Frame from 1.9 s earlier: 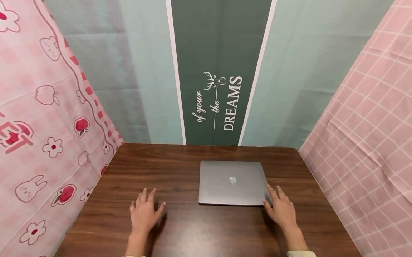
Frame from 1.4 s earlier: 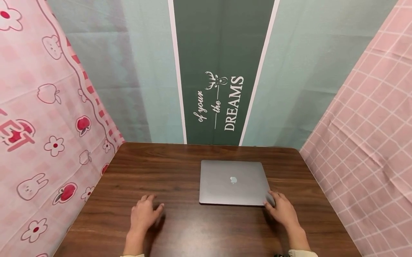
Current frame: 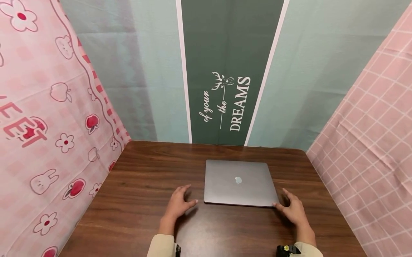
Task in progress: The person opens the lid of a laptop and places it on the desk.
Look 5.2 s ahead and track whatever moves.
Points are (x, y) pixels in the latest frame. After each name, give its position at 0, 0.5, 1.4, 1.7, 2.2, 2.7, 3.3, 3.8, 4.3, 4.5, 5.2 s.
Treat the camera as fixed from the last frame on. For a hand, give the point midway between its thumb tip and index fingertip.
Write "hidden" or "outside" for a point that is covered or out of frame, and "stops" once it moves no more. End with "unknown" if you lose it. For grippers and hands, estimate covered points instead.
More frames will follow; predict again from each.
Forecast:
gray MacBook laptop: (239, 183) (239, 183) (239, 183) (239, 183) (240, 181) (240, 182) (240, 179) (238, 179) (234, 184) (232, 185) (221, 183)
left hand: (197, 195) (204, 197) (211, 199) (212, 198) (212, 195) (215, 194) (213, 192) (211, 192) (204, 196) (201, 197) (191, 198)
right hand: (285, 199) (281, 201) (279, 205) (279, 204) (281, 202) (280, 199) (280, 199) (278, 199) (274, 206) (272, 206) (260, 203)

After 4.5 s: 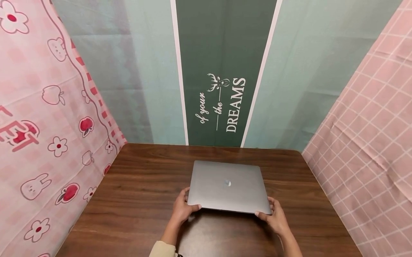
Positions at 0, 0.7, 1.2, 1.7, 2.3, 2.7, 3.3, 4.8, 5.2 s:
gray MacBook laptop: (229, 186) (218, 184) (215, 186) (215, 189) (215, 191) stops
left hand: (198, 199) (187, 201) (186, 200) (187, 204) (186, 206) (186, 208) stops
right hand: (268, 207) (256, 204) (253, 205) (254, 207) (253, 212) (254, 213) (253, 213) (217, 210) (216, 208)

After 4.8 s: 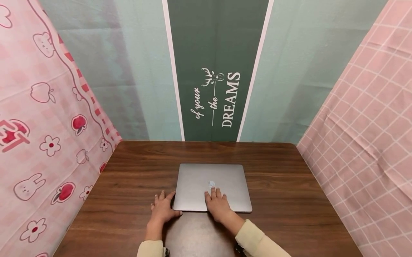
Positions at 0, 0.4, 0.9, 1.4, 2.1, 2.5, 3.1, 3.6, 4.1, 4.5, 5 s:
right hand: (214, 204) (213, 203) (214, 204) (214, 204) (215, 204) (214, 198) (215, 189) (215, 176) (216, 163) (218, 156) (217, 148)

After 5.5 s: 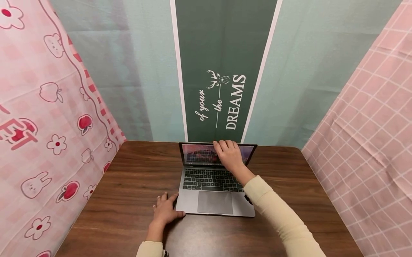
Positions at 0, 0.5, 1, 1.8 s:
right hand: (221, 143) (222, 135) (222, 131) (223, 131)

